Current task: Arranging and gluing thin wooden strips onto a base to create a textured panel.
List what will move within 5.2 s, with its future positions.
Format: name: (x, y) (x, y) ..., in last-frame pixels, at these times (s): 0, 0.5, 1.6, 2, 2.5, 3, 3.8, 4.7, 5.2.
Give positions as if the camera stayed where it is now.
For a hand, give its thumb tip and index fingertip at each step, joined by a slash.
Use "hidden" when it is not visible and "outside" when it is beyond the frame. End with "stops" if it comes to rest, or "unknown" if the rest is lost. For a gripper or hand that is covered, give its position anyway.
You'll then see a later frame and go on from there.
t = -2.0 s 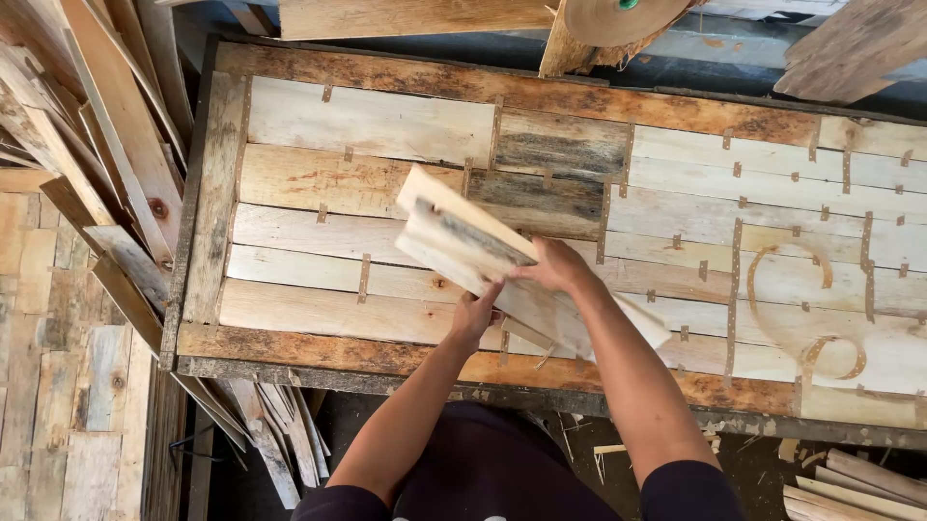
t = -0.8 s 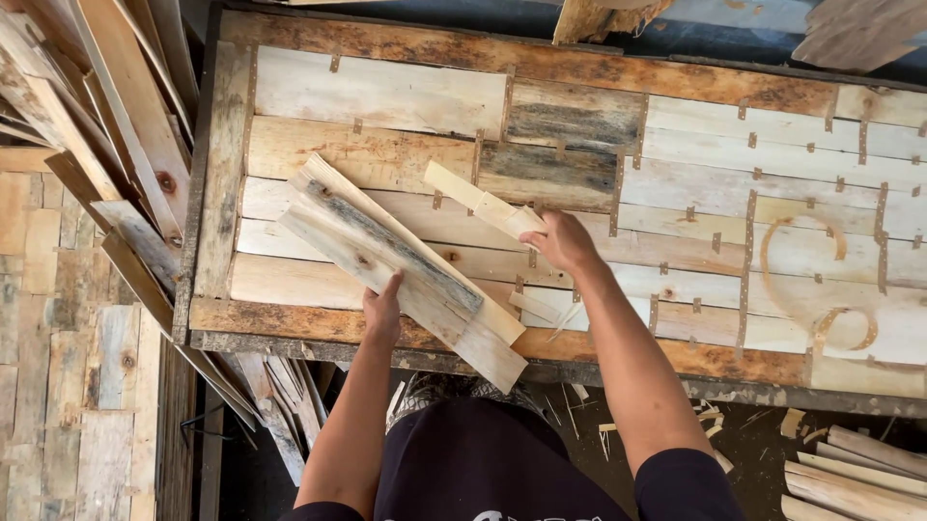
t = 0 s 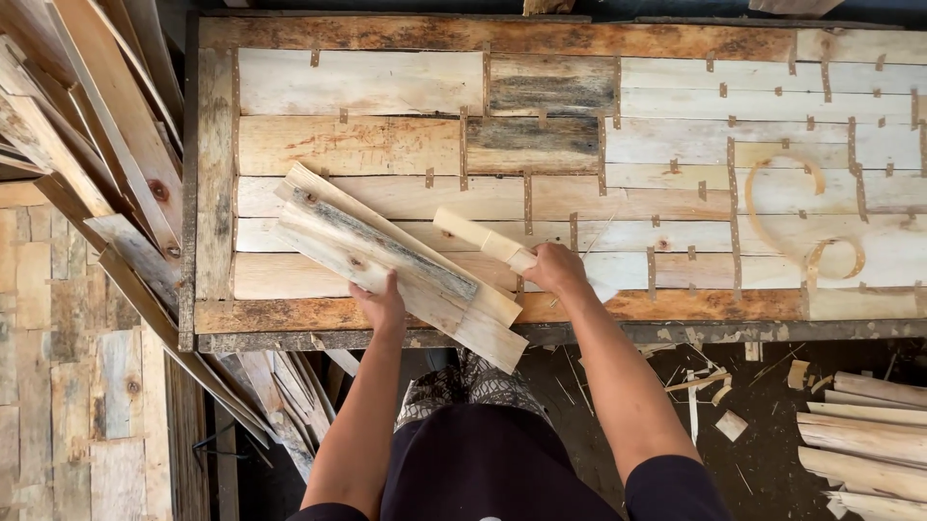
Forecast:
bundle of long veneer strips: (397, 263) (392, 263) (392, 263) (392, 263) (388, 271) (377, 269) (326, 218) (278, 181) (272, 159)
small bunch of pale veneer strips: (500, 249) (527, 266) (561, 275) (534, 274) (417, 274) (375, 253) (326, 221) (273, 172) (273, 150)
left hand: (393, 271)/(353, 274) (512, 297)/(507, 290) (487, 300)/(493, 308) (482, 302)/(480, 304) (395, 294)/(372, 296) (383, 273)/(386, 277) (335, 227)/(330, 237) (307, 200)/(242, 182) (388, 199)/(383, 162)
right hand: (520, 278)/(536, 265) (520, 293)/(528, 285) (541, 291)/(540, 269) (510, 274)/(510, 266) (434, 265)/(446, 255) (402, 274)/(420, 249) (355, 240)/(365, 220) (379, 176)/(379, 155) (396, 166)/(414, 130)

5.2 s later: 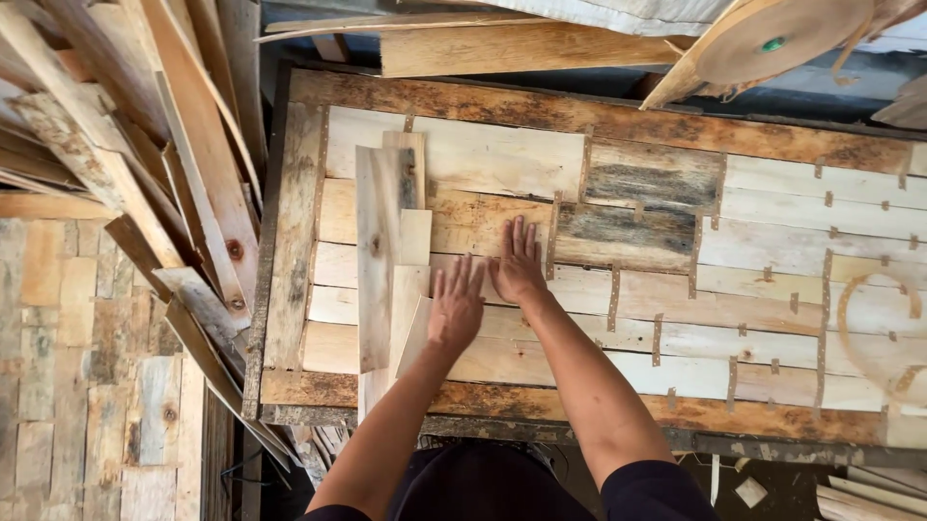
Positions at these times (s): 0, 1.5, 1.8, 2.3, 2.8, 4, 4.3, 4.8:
left hand: (480, 294)/(482, 259) (501, 313)/(489, 272) (498, 337)/(466, 300) (479, 341)/(462, 303) (475, 321)/(456, 305) (577, 286)/(563, 247) stops
right hand: (488, 256)/(509, 219) (553, 300)/(570, 307) (556, 303)/(573, 307) (555, 305)/(572, 308) (592, 294)/(610, 307) (612, 271)/(634, 279) (625, 246)/(635, 260) (628, 216)/(654, 220)

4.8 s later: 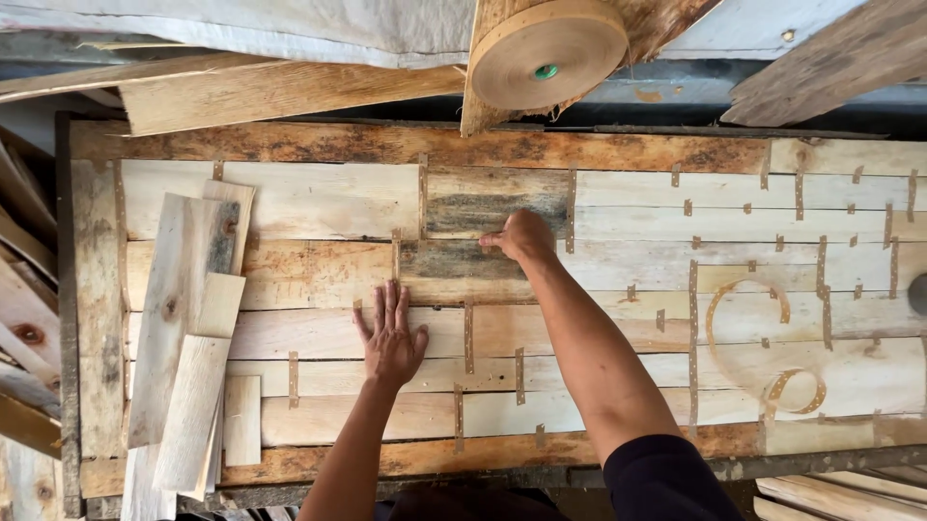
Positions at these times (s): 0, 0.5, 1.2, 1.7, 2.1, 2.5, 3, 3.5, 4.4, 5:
left hand: (422, 325)/(401, 285) (421, 320)/(400, 281) (400, 258)/(379, 227) (407, 259)/(392, 229) (410, 260)/(397, 229) (409, 261)/(394, 230) (415, 268)/(401, 236) (475, 300)/(431, 260) (477, 327)/(439, 284) (480, 331)/(444, 285)
right hand: (480, 244)/(509, 246) (481, 235)/(506, 243) (471, 235)/(496, 242) (477, 236)/(500, 242) (575, 230)/(583, 247) (561, 242)/(579, 256) (555, 233)/(577, 253) (561, 238)/(580, 254) (535, 299)/(567, 299) (507, 359)/(536, 341)

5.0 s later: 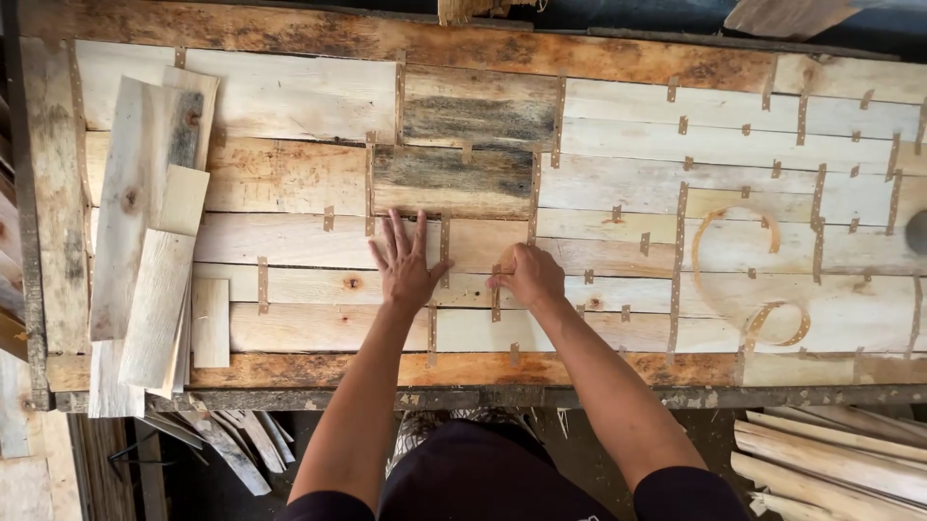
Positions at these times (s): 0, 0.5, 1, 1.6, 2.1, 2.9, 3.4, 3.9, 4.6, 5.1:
plastic cup with sponge: (917, 232) (917, 232) (917, 232) (917, 232) (917, 232) (917, 232) (917, 232) (917, 232) outside outside
left hand: (457, 257)/(422, 207) (457, 286)/(421, 227) (446, 320)/(411, 249) (450, 322)/(414, 247) (456, 305)/(414, 253) (571, 282)/(560, 245) (586, 280)/(577, 244) (834, 292)/(836, 260) outside outside
right hand: (484, 286)/(515, 270) (487, 293)/(516, 263) (489, 299)/(516, 252) (579, 300)/(613, 262) (575, 307)/(604, 262) (575, 307)/(603, 265) (600, 305)/(619, 266) (897, 294)/(894, 284) outside outside

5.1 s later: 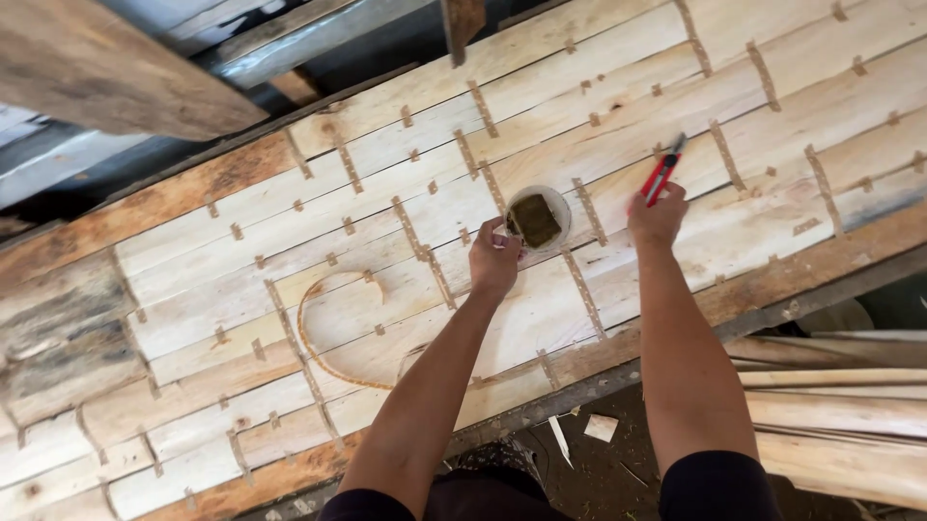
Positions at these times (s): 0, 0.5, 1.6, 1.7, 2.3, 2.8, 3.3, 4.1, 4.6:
plastic cup with sponge: (537, 219) (374, 257) (241, 280) stops
red utility knife: (662, 172) (529, 187) (366, 296) stops
curled length of brown paper tape: (322, 365) (322, 365) (322, 365) (344, 372) (302, 370) (252, 376) (254, 379) (259, 366) (263, 360)
left hand: (516, 238)/(502, 220) (351, 289)/(339, 269) (270, 338)/(268, 330) (300, 356)/(302, 348) (283, 411)/(286, 387) (235, 417)/(234, 415) (239, 416)/(245, 411) (240, 392)/(247, 387) (234, 384)/(240, 388)
right hand: (638, 194)/(669, 183) (528, 201)/(530, 198) (365, 359)/(392, 365) (368, 382)/(392, 382) (317, 369)/(313, 383) (242, 397)/(249, 404) (246, 401)/(253, 396) (248, 384)/(256, 382) (271, 357)/(271, 363)

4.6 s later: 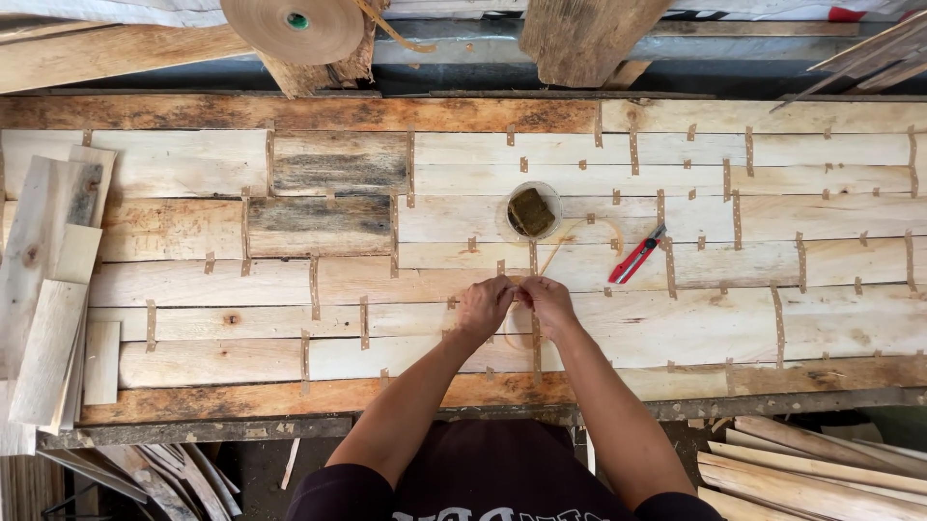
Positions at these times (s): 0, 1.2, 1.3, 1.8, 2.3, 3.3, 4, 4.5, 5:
small piece of brown tape: hidden hidden hidden hidden hidden hidden (428, 235) (405, 277) (397, 276)
left hand: (513, 289)/(508, 295) (527, 257)/(518, 250) (527, 246)/(520, 241) (534, 218)/(531, 218) (523, 211)/(522, 193) (530, 210)/(528, 190) (425, 244)/(423, 243) (402, 284)/(400, 288) (394, 280)/(400, 287)
right hand: (524, 280)/(519, 286) (543, 249)/(539, 244) (544, 243)/(539, 239) (548, 209)/(551, 206) (540, 202)/(557, 193) (539, 199)/(557, 197) (528, 209)/(531, 204) (424, 273)/(425, 271) (416, 271)/(422, 269)

